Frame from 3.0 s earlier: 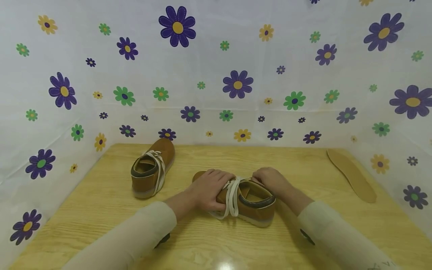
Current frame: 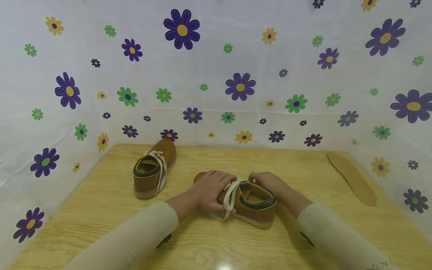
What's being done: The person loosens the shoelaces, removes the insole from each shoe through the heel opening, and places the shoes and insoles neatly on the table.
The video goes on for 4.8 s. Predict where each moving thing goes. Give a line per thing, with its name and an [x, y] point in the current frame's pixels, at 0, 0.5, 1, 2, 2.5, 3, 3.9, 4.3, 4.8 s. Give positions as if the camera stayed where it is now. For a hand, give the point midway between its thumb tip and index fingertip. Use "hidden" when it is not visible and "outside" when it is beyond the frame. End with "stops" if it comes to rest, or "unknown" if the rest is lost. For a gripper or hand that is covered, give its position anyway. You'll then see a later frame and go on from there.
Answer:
right hand: [241, 183] [239, 177] [237, 171] [242, 177] [243, 178] [245, 178] [246, 178] [246, 179] [248, 182]

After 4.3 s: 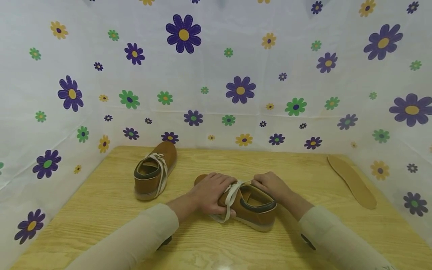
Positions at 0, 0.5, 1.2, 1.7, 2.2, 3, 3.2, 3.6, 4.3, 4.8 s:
right hand: [247, 181] [248, 184] [248, 184] [239, 174] [237, 176] [238, 179] [239, 179] [240, 180] [244, 184] [246, 188]

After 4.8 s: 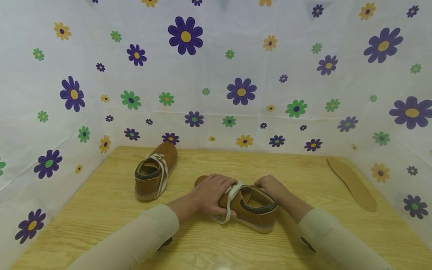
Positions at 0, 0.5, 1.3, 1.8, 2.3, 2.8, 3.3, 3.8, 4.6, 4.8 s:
right hand: [246, 189] [244, 191] [238, 178] [239, 176] [239, 179] [239, 180] [239, 181] [241, 182] [245, 186] [245, 187]

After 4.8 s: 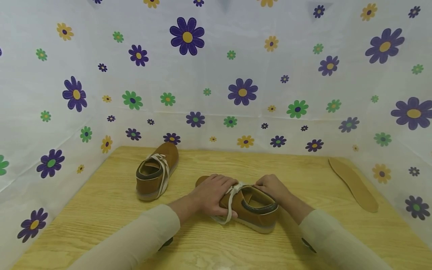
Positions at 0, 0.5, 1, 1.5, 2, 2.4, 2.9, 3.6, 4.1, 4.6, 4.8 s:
right hand: [246, 187] [246, 187] [242, 182] [239, 175] [239, 178] [240, 180] [245, 181] [247, 181] [248, 183] [245, 182] [241, 179]

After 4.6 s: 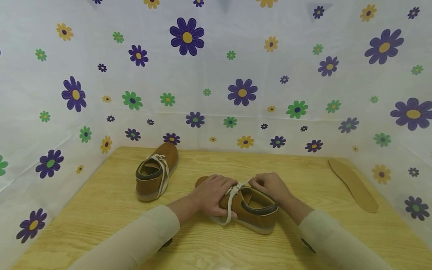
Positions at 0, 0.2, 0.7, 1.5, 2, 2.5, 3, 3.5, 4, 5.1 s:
right hand: [245, 183] [240, 179] [237, 177] [239, 180] [239, 181] [241, 182] [246, 183] [243, 174] [239, 174] [236, 185]

